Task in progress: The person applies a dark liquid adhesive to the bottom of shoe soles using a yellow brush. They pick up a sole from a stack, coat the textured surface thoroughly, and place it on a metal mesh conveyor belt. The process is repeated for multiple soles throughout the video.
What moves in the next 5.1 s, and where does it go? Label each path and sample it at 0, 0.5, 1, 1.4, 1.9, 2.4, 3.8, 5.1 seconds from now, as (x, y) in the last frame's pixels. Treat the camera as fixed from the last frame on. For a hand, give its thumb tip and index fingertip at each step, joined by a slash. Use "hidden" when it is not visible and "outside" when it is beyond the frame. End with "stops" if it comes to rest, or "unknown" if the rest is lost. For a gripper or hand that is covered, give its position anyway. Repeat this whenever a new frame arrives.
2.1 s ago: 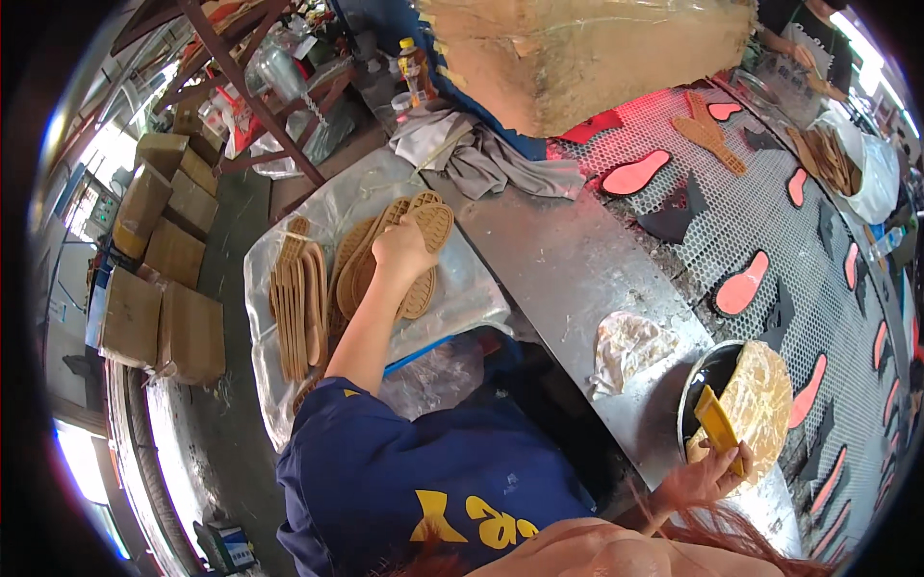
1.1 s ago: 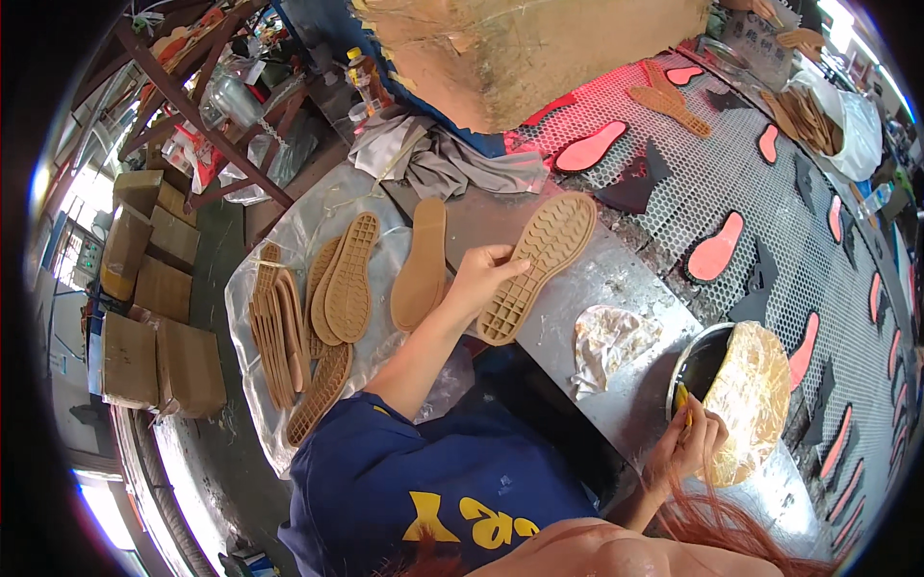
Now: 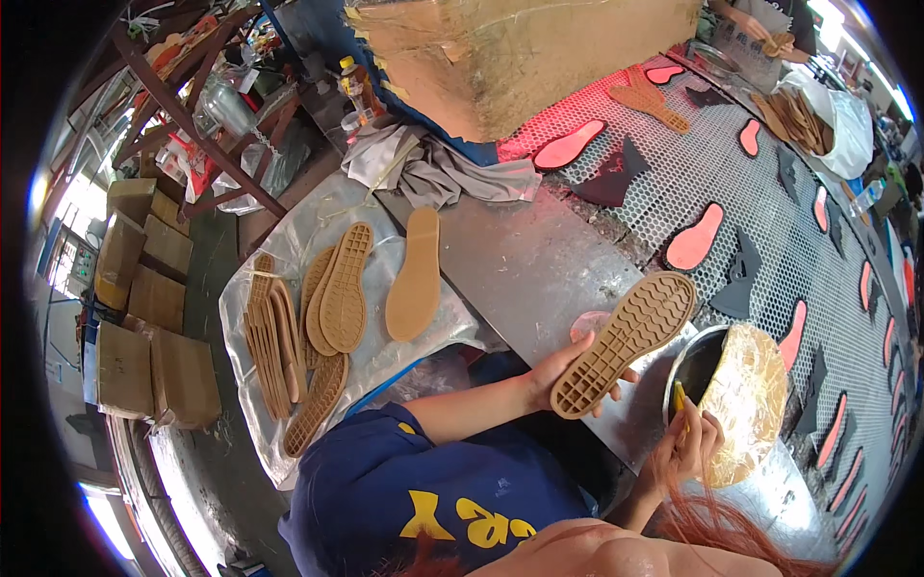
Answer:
yellow glue brush: (680, 402) (681, 408) (685, 412) (685, 414) (683, 417) (679, 418) (689, 424) (730, 416)
tan rubber shoe sole: (624, 345) (624, 335) (628, 339) (634, 343) (637, 347) (639, 348) (648, 359) (657, 380)
left hand: (586, 328)/(631, 344) (590, 327)/(634, 333) (604, 332)/(638, 334) (609, 335)/(641, 336) (612, 338)/(647, 346) (612, 344)/(647, 357) (617, 356)/(656, 360) (614, 391)/(655, 405)
right hand: (681, 416)/(687, 402) (685, 420)/(692, 408) (688, 423)/(694, 412) (687, 426)/(694, 415) (678, 433)/(686, 421) (664, 439)/(678, 433) (683, 444)/(691, 431) (713, 461)/(717, 439)

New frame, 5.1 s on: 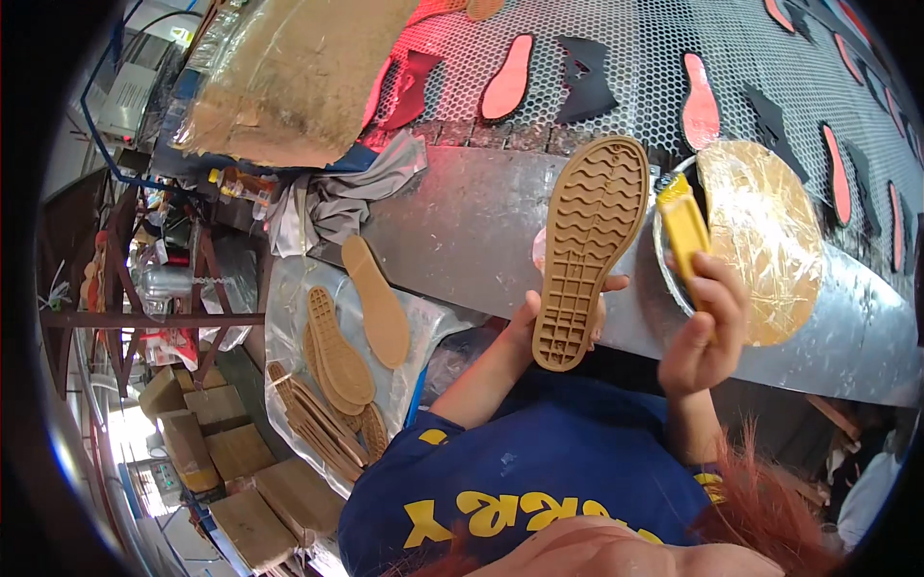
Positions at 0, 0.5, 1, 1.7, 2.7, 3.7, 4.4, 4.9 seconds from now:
yellow glue brush: (687, 238) (633, 219) (618, 224) (585, 274) (562, 358) (693, 286) (699, 283) (615, 290)
tan rubber shoe sole: (583, 248) (582, 260) (582, 265) (583, 258) (590, 256) (539, 262) (526, 298) (524, 302)
left hand: (521, 292)/(615, 274) (520, 308)/(606, 276) (521, 311)/(598, 288) (520, 284)/(583, 260) (515, 286)/(603, 266) (554, 317)/(579, 237) (612, 316)/(581, 245) (611, 308)/(590, 247)
right hand: (698, 313)/(693, 278) (624, 290)/(634, 251) (610, 300)/(616, 266) (595, 333)/(596, 323) (595, 411)/(591, 405) (703, 292)/(700, 274) (716, 305)/(725, 292) (610, 338)/(632, 316)

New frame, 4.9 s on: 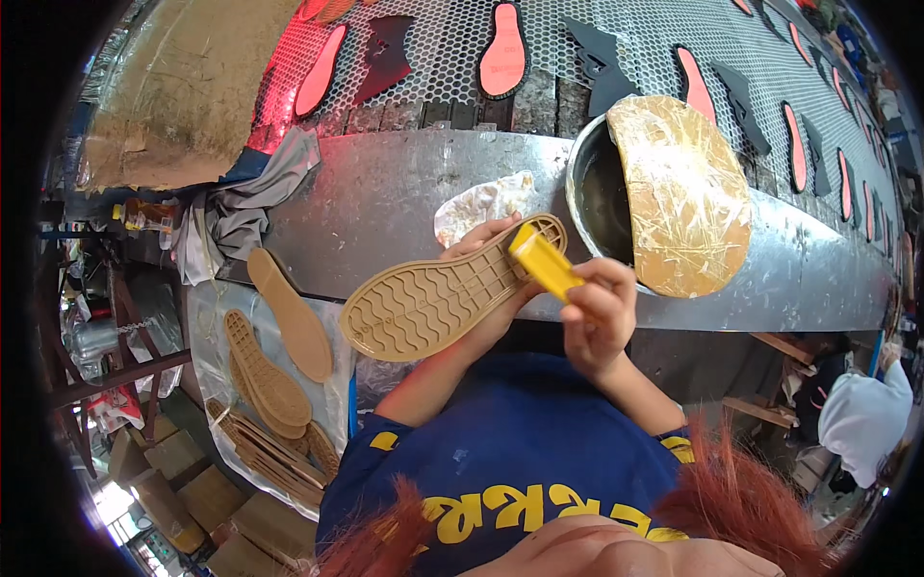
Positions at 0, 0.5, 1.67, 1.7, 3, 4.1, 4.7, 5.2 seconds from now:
yellow glue brush: (549, 267) (547, 262) (544, 259) (544, 259) (480, 313) (410, 376) (421, 381) (524, 284)
tan rubber shoe sole: (450, 293) (450, 296) (448, 302) (447, 302) (444, 309) (463, 300) (472, 300) (430, 268)
left hand: (544, 284)/(513, 224) (542, 284)/(510, 228) (529, 273)/(513, 241) (529, 272)/(513, 240) (524, 277)/(477, 221) (536, 268)/(487, 233) (537, 262)/(494, 229) (533, 272)/(512, 229)
right hand: (551, 318)/(571, 292) (536, 317)/(553, 293) (534, 313)/(541, 291) (534, 310)/(541, 288) (486, 375)/(494, 346) (427, 437)/(428, 411) (456, 440)/(456, 416) (541, 330)/(559, 324)

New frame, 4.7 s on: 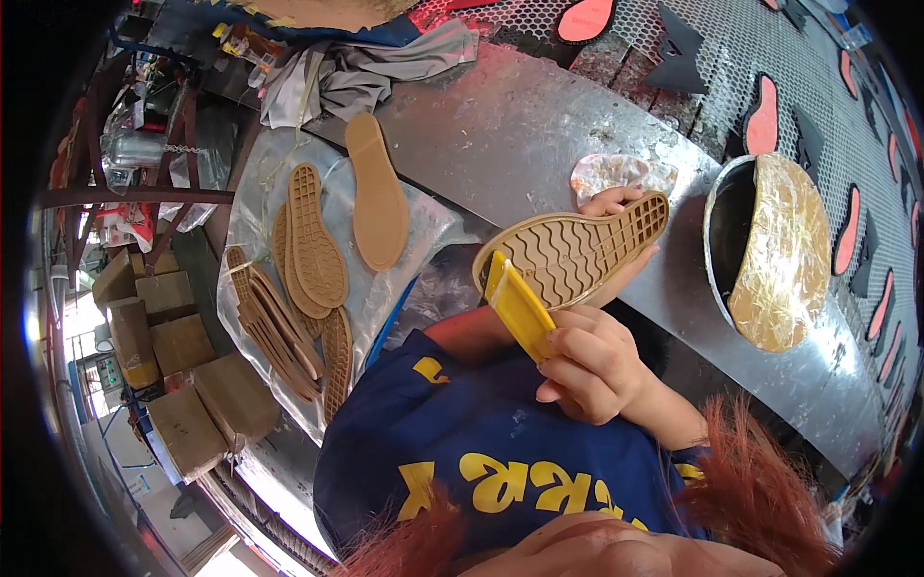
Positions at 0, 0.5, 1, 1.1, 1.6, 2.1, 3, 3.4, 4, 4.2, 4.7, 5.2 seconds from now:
yellow glue brush: (523, 310) (668, 261) (696, 279) (712, 289) (717, 218) (681, 260) (643, 268) (586, 352) (757, 281) (733, 277) (722, 263) (705, 236)
tan rubber shoe sole: (575, 255) (541, 209) (630, 276) (638, 273) (633, 210) (648, 228) (623, 214) (629, 206) (699, 37) outside stops
tan rubber shoe sole: (377, 193) (377, 193) (377, 193) (377, 193) (377, 193) (377, 193) (377, 193) (377, 193) (377, 193) (377, 193) (362, 154) (451, 127)
left hand: (649, 250)/(633, 201) (645, 257)/(649, 209) (608, 317)/(649, 290) (602, 311)/(645, 284) (542, 232)/(621, 245) (563, 235)/(631, 266) (556, 175)/(634, 201) (560, 156)/(653, 186) outside/(669, 16) outside (403, 165)/(357, 144) (445, 169)/(412, 123)
right hand: (527, 385)/(546, 360) (662, 310)/(681, 312) (689, 290)/(706, 277) (698, 271)/(714, 260) (686, 213)/(699, 190) (686, 235)/(694, 218) (613, 277)/(612, 255) (578, 328)/(575, 308) (744, 265)/(761, 259) (723, 264)/(736, 258) (718, 250)/(724, 250) (707, 233)/(708, 224)

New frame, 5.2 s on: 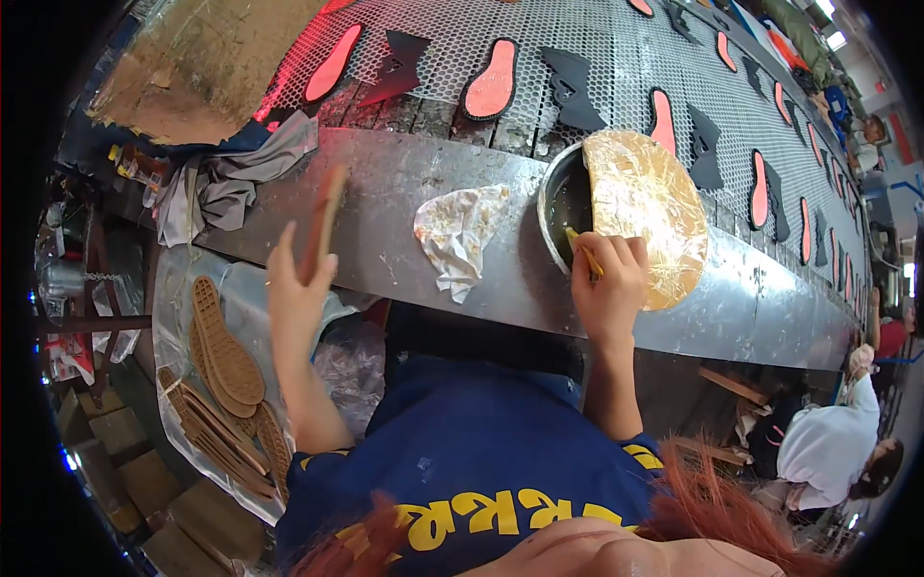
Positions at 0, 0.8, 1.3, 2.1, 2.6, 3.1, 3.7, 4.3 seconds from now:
yellow glue brush: (586, 252) (593, 249) (634, 235) (651, 250) (659, 270) (625, 289) (590, 327) (566, 382)
tan rubber shoe sole: (322, 224) (296, 220) (421, 189) (569, 284) (574, 306) (568, 303) (571, 278) (545, 279)
left hand: (329, 262)/(289, 224) (306, 218)/(276, 216) (403, 250)/(394, 203) (502, 408)/(533, 310) (484, 444)/(538, 339) (465, 441)/(535, 320) (478, 409)/(528, 269) (430, 333)/(518, 238)
right hand: (588, 249)/(586, 241) (601, 247)/(601, 243) (669, 244)/(654, 223) (644, 309)/(651, 274) (654, 318)/(668, 289) (622, 337)/(637, 308) (581, 377)/(603, 342) (576, 445)/(589, 402)

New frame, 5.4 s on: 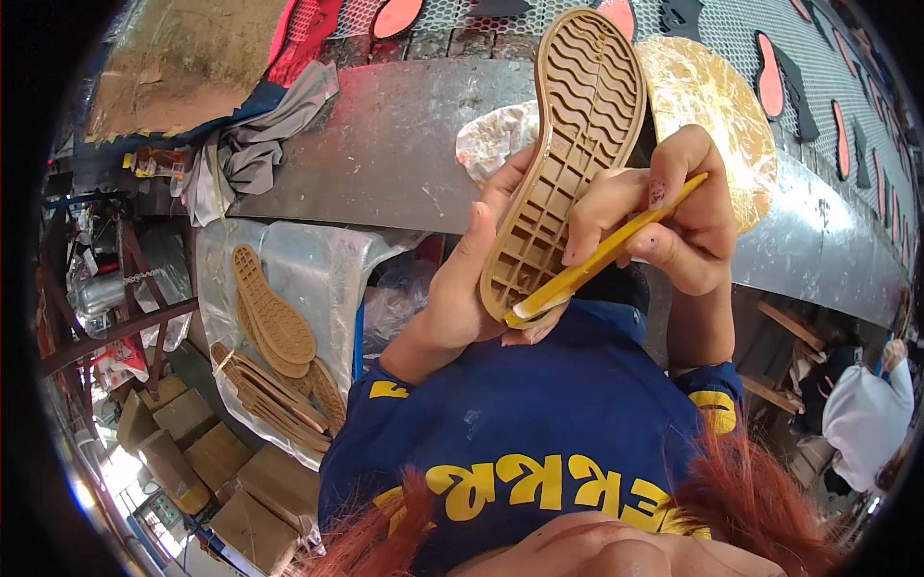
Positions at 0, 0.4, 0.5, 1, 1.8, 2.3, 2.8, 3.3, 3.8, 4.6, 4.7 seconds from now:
yellow glue brush: (603, 252) (645, 220) (684, 167) (633, 150) (665, 175) (620, 165) (572, 181) (542, 185) (499, 223) (471, 297) (468, 294)
tan rubber shoe sole: (564, 167) (579, 173) (570, 153) (433, 198) (451, 198) (466, 215) (476, 215) (469, 216) (473, 213) (500, 221) (503, 222)
left hand: (470, 192)/(549, 150) (502, 195)/(568, 152) (498, 202)/(552, 140) (527, 217)/(469, 134) (514, 218)/(424, 145) (539, 232)/(439, 172) (522, 233)/(477, 147) (445, 156)/(473, 113) (548, 181)/(497, 109) (579, 244)/(542, 147) (579, 247)/(547, 152)
right hand: (636, 234)/(668, 187) (702, 196)/(718, 162) (741, 163)/(756, 140) (642, 168)/(637, 145) (691, 278)/(695, 230) (615, 282)/(641, 223) (573, 281)/(595, 231) (547, 282)/(567, 232) (529, 331)/(534, 268) (541, 427)/(521, 354) (540, 423)/(519, 355)

